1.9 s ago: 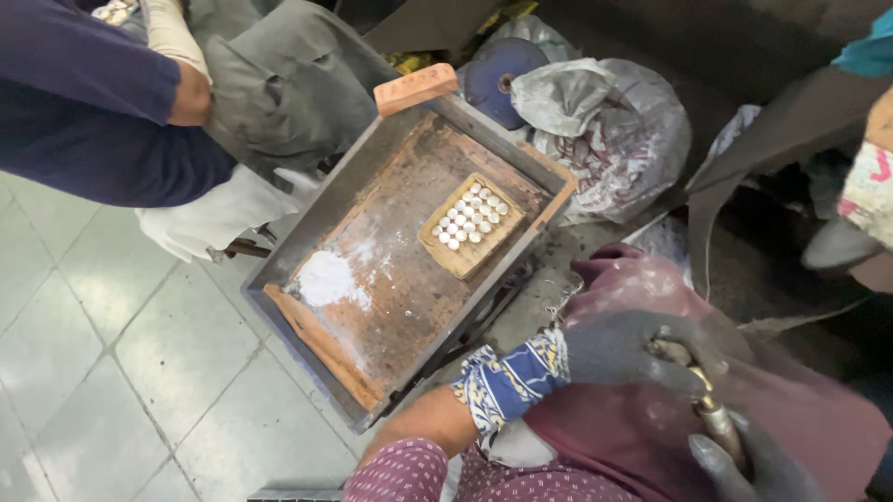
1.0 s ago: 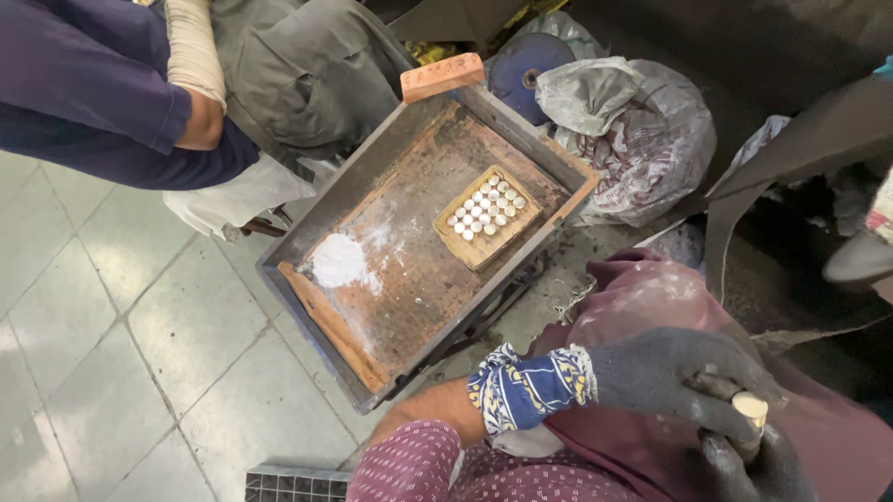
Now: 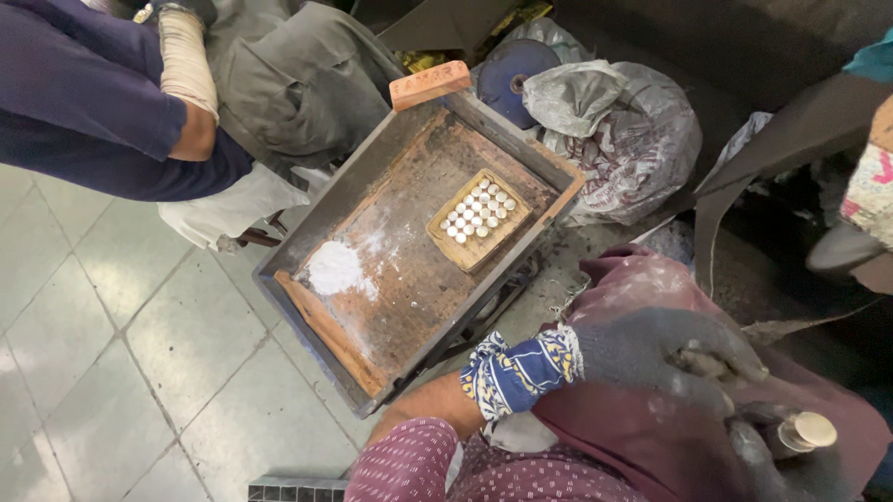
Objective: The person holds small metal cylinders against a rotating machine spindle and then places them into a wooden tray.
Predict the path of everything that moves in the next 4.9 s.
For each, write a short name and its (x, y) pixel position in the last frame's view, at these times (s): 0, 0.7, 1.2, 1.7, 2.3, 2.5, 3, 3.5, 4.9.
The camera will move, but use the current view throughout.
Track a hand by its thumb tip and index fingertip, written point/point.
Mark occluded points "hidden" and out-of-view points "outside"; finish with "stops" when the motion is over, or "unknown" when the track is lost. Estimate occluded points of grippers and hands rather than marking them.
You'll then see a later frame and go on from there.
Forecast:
wooden-handled holder with brass cylinder tip: (790, 436) (768, 420) (767, 414) (778, 400) (813, 391) (836, 353) (812, 288) stops
dirty crumpled rag: (700, 363) (653, 311) (665, 309) (730, 327) (767, 338) (792, 309) (761, 280) (759, 280) (769, 279)
left hand: (716, 393)/(750, 369) (660, 314)/(660, 299) (662, 331)/(683, 297) (710, 337)/(755, 320) (770, 340)/(790, 318) (792, 309)/(810, 302) (783, 259)/(778, 261) (774, 258)/(768, 262) (785, 255)/(782, 255)
right hand: (737, 424)/(744, 377) (723, 418)/(750, 401) (740, 420)/(774, 401) (752, 411)/(779, 387) (792, 394)/(809, 381) (810, 352)/(835, 353) (806, 292)/(823, 300) (797, 287)/(817, 294) (796, 283)/(813, 294)

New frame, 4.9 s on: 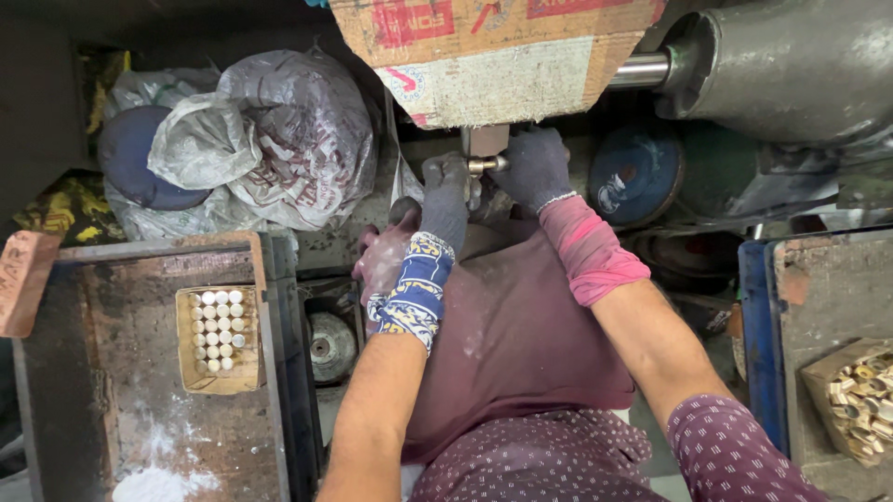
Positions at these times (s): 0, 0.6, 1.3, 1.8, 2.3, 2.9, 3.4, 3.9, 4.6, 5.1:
wooden-handled holder with brass cylinder tip: (497, 163) (497, 164) (502, 164) (505, 169) (500, 294) (497, 300) (498, 310) (552, 307) (493, 310) (492, 308)
dirty crumpled rag: (467, 184) (468, 184) (474, 184) (471, 188) (444, 261) (447, 262) (448, 276) (498, 262) (437, 266) (437, 265)
small reddish polishing compound block: (795, 286) (795, 286) (795, 286) (795, 286) (795, 286) (776, 271) (762, 261) (743, 245) (465, 178) (476, 176)
left hand: (458, 161)/(459, 160) (459, 161)/(463, 162) (465, 161)/(468, 162) (467, 166)/(469, 168) (450, 263)/(458, 257) (444, 256)/(451, 257) (508, 260)/(514, 254) (492, 272)/(503, 259) (429, 286)/(445, 264) (441, 279)/(452, 263)
right hand: (490, 165)/(506, 162) (493, 168)/(506, 164) (497, 166)/(507, 159) (500, 174)/(514, 170) (506, 316)/(512, 272) (808, 269)/(808, 269) (751, 254)/(772, 264) (714, 249)/(723, 238) (467, 174)/(458, 171) (478, 165)/(476, 154)

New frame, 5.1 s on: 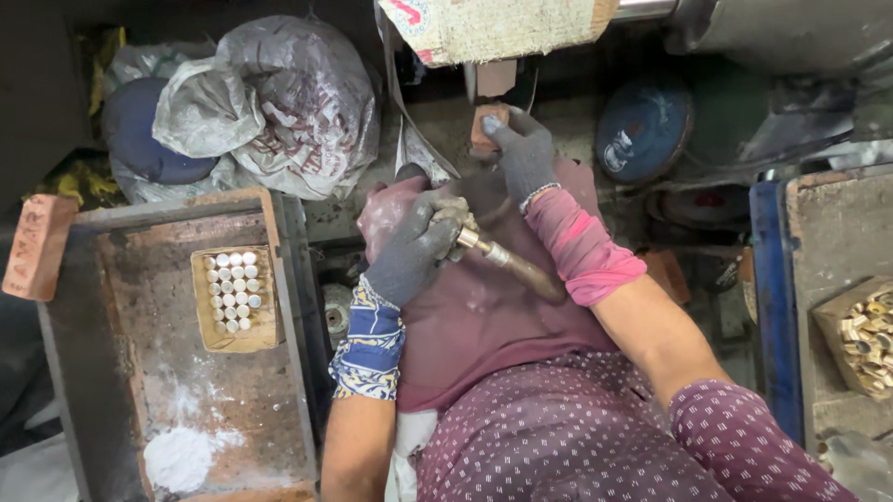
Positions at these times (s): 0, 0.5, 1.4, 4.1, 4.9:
wooden-handled holder with brass cylinder tip: (508, 261) (517, 262) (515, 257) (517, 104) (513, 111)
dirty crumpled rag: (452, 219) (462, 217) (464, 225) (486, 118) (485, 126)
small reddish polishing compound block: (488, 127) (706, 154) (822, 254) stops
left hand: (456, 233)/(467, 217) (468, 222)/(474, 217) (473, 221)/(482, 204) (481, 101)/(487, 109) (485, 117)/(482, 114)
right hand: (489, 120)/(486, 110) (702, 166)/(713, 150) (510, 281)/(510, 246) unknown

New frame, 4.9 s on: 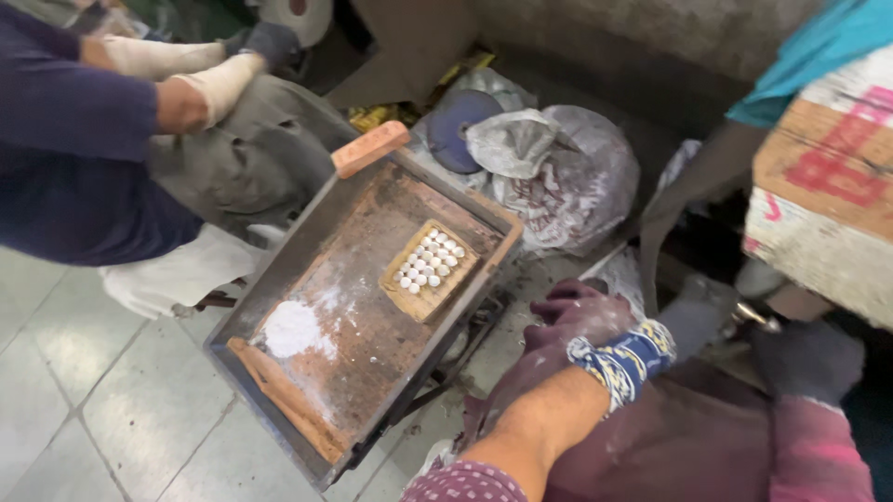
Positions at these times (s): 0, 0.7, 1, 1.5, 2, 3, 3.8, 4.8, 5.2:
wooden-handled holder with brass cylinder tip: (766, 323) (762, 324) (762, 326) (765, 328) (767, 328) (766, 329) (770, 326) (770, 328) (773, 394)
dirty crumpled rag: (726, 312) (723, 318) (726, 320) (731, 323) (732, 325) (728, 324) (731, 321) (728, 322) (745, 343)
left hand: (734, 307)/(731, 302) (731, 294)/(729, 296) (734, 296)/(733, 297) (738, 299)/(737, 301) (740, 298)/(736, 304) (739, 300)/(733, 299) (737, 303)/(733, 303) (739, 297)/(732, 299) (751, 338)/(736, 339)

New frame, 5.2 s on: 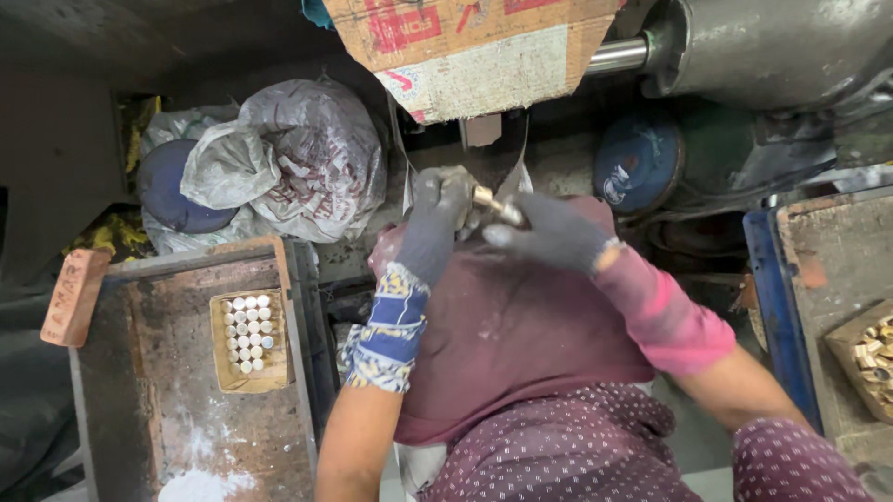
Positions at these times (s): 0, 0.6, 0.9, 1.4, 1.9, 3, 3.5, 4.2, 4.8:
wooden-handled holder with brass cylinder tip: (508, 212) (508, 293) (513, 304) (513, 303) (514, 303) (517, 300) (516, 300) (522, 266) (490, 164)
dirty crumpled rag: (462, 197) (465, 261) (475, 267) (480, 263) (479, 266) (481, 262) (482, 262) (465, 245) (456, 182)
left hand: (459, 191)/(458, 198) (480, 276)/(480, 238) (495, 281)/(499, 243) (487, 279)/(495, 244) (492, 282)/(502, 241) (493, 283)/(502, 244) (498, 282)/(504, 242) (469, 254)/(469, 231) (452, 162)/(453, 163)
right hand: (501, 238)/(517, 221) (502, 319)/(505, 298) (502, 332)/(502, 317) (500, 330)/(505, 324) (501, 331)/(509, 308) (497, 327)/(516, 285) (500, 328)/(516, 293) (519, 284)/(513, 248) (484, 174)/(497, 163)

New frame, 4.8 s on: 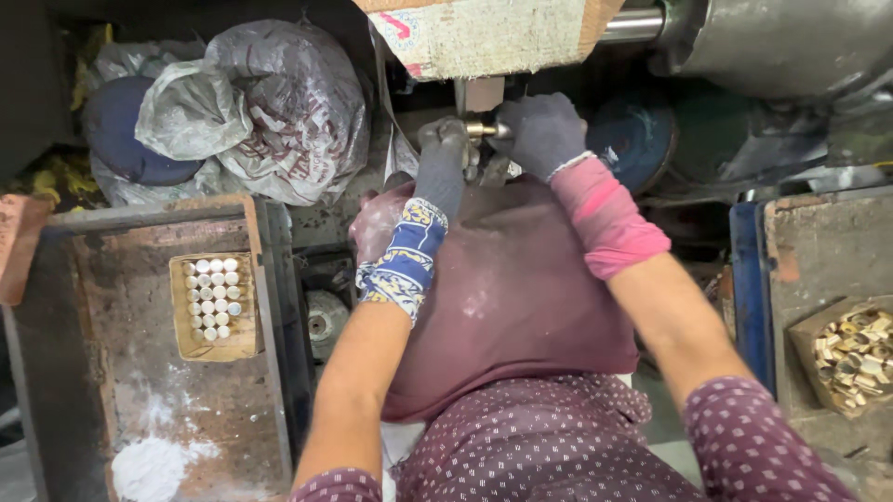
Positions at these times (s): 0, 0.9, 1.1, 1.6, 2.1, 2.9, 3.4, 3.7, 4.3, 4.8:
wooden-handled holder with brass cylinder tip: (500, 130) (492, 122) (491, 122) (491, 122) (491, 124) (491, 124) (491, 124) (491, 124) (489, 123) (514, 228)
dirty crumpled rag: (462, 146) (463, 144) (462, 144) (463, 145) (462, 145) (463, 146) (465, 147) (463, 147) (460, 143) (470, 186)
left hand: (459, 124)/(460, 124) (453, 118)/(456, 124) (452, 119)/(454, 120) (452, 120)/(453, 122) (451, 119)/(451, 118) (455, 119)/(455, 125) (455, 120)/(454, 123) (454, 120)/(452, 122) (451, 119)/(451, 120) (474, 184)/(482, 170)
right hand: (492, 139)/(507, 129) (490, 131)/(507, 125) (489, 129)/(508, 126) (489, 133)/(507, 125) (486, 131)/(507, 126) (488, 128)/(502, 123) (488, 132)/(502, 122) (486, 130)/(508, 129) (485, 134)/(504, 127) (512, 251)/(496, 239)

